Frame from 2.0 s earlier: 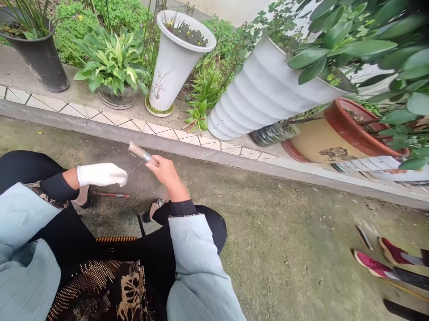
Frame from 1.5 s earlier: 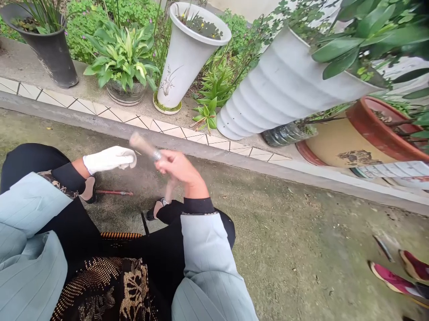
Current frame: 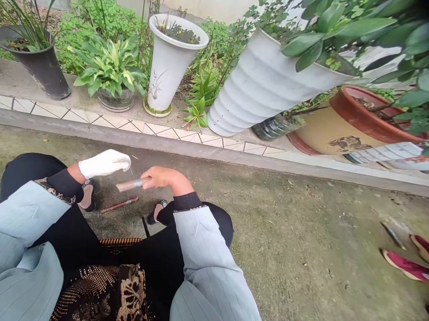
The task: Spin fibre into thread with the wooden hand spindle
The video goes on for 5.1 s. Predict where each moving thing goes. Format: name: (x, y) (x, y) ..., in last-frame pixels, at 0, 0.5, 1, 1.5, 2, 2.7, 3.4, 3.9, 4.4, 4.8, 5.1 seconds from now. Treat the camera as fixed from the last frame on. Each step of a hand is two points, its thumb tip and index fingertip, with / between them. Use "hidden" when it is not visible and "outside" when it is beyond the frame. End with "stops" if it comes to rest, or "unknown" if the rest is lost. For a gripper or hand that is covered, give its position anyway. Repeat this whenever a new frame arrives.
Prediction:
pale wooden winding stick with grey thread: (144, 182) (158, 151) (136, 174) (150, 161) (166, 142) (138, 188) (144, 184) (163, 148) (140, 191) (158, 150) (145, 166)
reddish-brown wooden hand spindle: (120, 205) (121, 204) (121, 206) (126, 204) (130, 205) (135, 206) (136, 203) (139, 198) (144, 198) (142, 193) (142, 192)
left hand: (130, 167)/(125, 172) (135, 179)/(129, 185) (127, 163)/(125, 167) (132, 175)/(127, 180) unknown
right hand: (145, 187)/(144, 186) (153, 155)/(153, 153) (137, 180)/(131, 175) (148, 167)/(150, 165) (157, 140)/(154, 138) (140, 192)/(137, 191) (147, 188)/(147, 189) (156, 148)/(158, 150) (143, 194)/(141, 193) (152, 151)/(154, 153) (144, 171)/(145, 169)

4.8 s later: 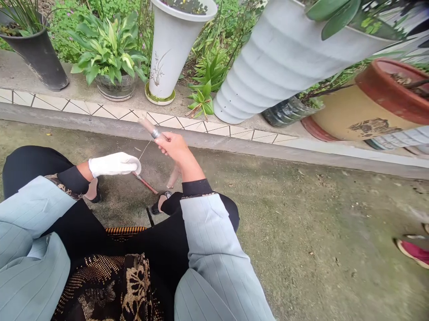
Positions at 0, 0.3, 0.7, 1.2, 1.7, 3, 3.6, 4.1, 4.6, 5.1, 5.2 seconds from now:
pale wooden winding stick with grey thread: (161, 139) (148, 157) (166, 136) (149, 159) (169, 134) (148, 159) (171, 135) (148, 161) (166, 136) (147, 162) (141, 170)
reddish-brown wooden hand spindle: (145, 184) (146, 183) (147, 178) (146, 175) (145, 173) (139, 168) (136, 161) (135, 159) (132, 161) stops
left hand: (140, 168)/(138, 174) (135, 162)/(131, 167) (135, 158)/(136, 166) (131, 165)/(127, 169) (135, 159)/(135, 166) (134, 163)/(130, 166) (132, 144)/(136, 144) (129, 155)/(131, 156) (129, 144)/(131, 142) (129, 156)/(129, 155) (125, 148)/(127, 148)
right hand: (155, 140)/(157, 142) (148, 162)/(148, 160) (156, 134)/(154, 136) (148, 165)/(151, 163) (159, 130)/(161, 135) (149, 164)/(151, 161) (163, 127)/(167, 134) (148, 166)/(148, 164) (159, 129)/(161, 135) (147, 167)/(148, 166) (142, 175)/(142, 175)

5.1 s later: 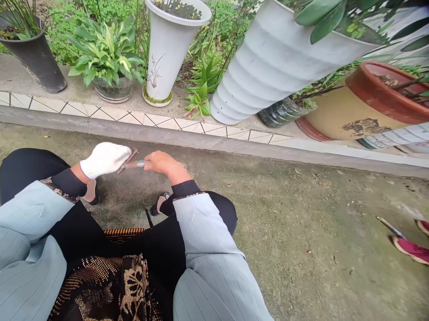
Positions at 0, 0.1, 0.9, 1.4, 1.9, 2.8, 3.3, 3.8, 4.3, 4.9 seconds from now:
pale wooden winding stick with grey thread: (145, 163) (139, 171) (148, 162) (170, 135) (144, 172) (150, 168) (164, 138) (150, 160) (144, 157) (145, 172)
reddish-brown wooden hand spindle: (127, 161) (127, 161) (124, 165) (122, 167) (114, 170) (111, 176) (113, 173) (114, 179) stops
left hand: (127, 157)/(127, 156) (123, 149)/(125, 149) (130, 161)/(130, 162) (131, 154)/(135, 156) (121, 149)/(124, 149) (130, 161)/(130, 162) (133, 154)/(134, 158) (130, 163)/(129, 164) (126, 151)/(126, 156) (131, 160)/(129, 163)
right hand: (145, 168)/(146, 167) (140, 176)/(140, 176) (148, 167)/(150, 167) (161, 128)/(160, 132) (145, 177)/(146, 177) (150, 172)/(152, 172) (157, 133)/(156, 137) (151, 165)/(152, 163) (142, 165)/(138, 161) (148, 177)/(147, 177)

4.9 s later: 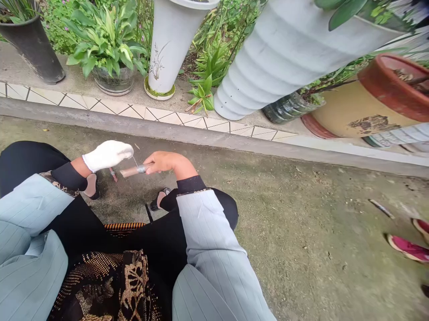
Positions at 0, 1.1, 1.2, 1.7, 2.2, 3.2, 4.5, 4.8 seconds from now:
pale wooden winding stick with grey thread: (146, 168) (144, 168) (148, 151) (159, 144) (159, 140) (160, 135) (178, 119) (160, 140)
reddish-brown wooden hand spindle: (113, 173) (117, 173) (118, 174) (117, 182) (114, 185) (116, 185) (118, 179) (119, 175)
left hand: (132, 155)/(130, 158) (127, 149)/(127, 153) (130, 147)/(131, 152) (134, 163)/(132, 166) (128, 145)/(129, 151) (128, 146)/(129, 152) (136, 145)/(133, 151) (133, 148)/(133, 151)
right hand: (149, 173)/(148, 173) (146, 174)/(142, 172) (146, 159)/(141, 156) (157, 149)/(158, 148) (153, 144)/(148, 141) (150, 137)/(147, 135) (169, 118)/(167, 118) (157, 144)/(157, 142)

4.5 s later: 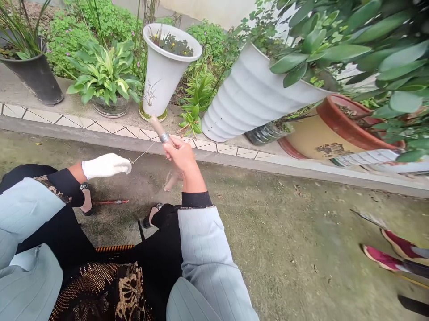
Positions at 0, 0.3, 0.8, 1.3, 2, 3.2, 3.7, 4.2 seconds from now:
pale wooden winding stick with grey thread: (169, 145) (153, 161) (148, 163) (161, 158) (170, 152) (156, 161) (141, 185) (163, 154)
reddish-brown wooden hand spindle: (111, 202) (112, 198) (110, 197) (115, 203) (113, 208) (115, 208) (116, 208) (120, 208)
left hand: (130, 168)/(127, 173) (127, 171)/(127, 173) (133, 159)/(131, 164) (136, 181)/(133, 186) (137, 172)/(134, 178) (136, 177)/(131, 183) (133, 165)/(130, 168) (137, 175)/(134, 181)
right hand: (161, 145)/(160, 143) (150, 165)/(151, 162) (144, 170)/(140, 159) (158, 162)/(159, 160) (164, 151)/(163, 151) (154, 166)/(154, 164) (143, 191)/(138, 189) (157, 155)/(159, 156)

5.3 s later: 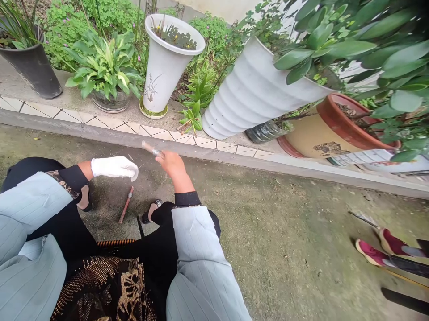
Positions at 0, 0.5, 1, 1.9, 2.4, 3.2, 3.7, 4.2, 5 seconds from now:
pale wooden winding stick with grey thread: (160, 155) (144, 181) (166, 150) (171, 147) (152, 178) (162, 152) (149, 171) (158, 152) (148, 173)
reddish-brown wooden hand spindle: (126, 204) (125, 205) (125, 203) (132, 201) (130, 200) (139, 195) stops
left hand: (135, 171)/(132, 172) (133, 154)/(131, 160) (138, 173)/(135, 179) (136, 170)/(134, 175) (134, 171)/(130, 176) (137, 175)/(133, 181) (134, 162)/(131, 166) (137, 172)/(134, 177) (136, 167)/(133, 170)
right hand: (157, 158)/(160, 158) (145, 188)/(140, 186) (160, 152)/(161, 152) (165, 146)/(164, 147) (151, 183)/(153, 180) (158, 155)/(159, 153) (146, 180)/(141, 176) (154, 155)/(155, 155) (147, 181)/(142, 178)

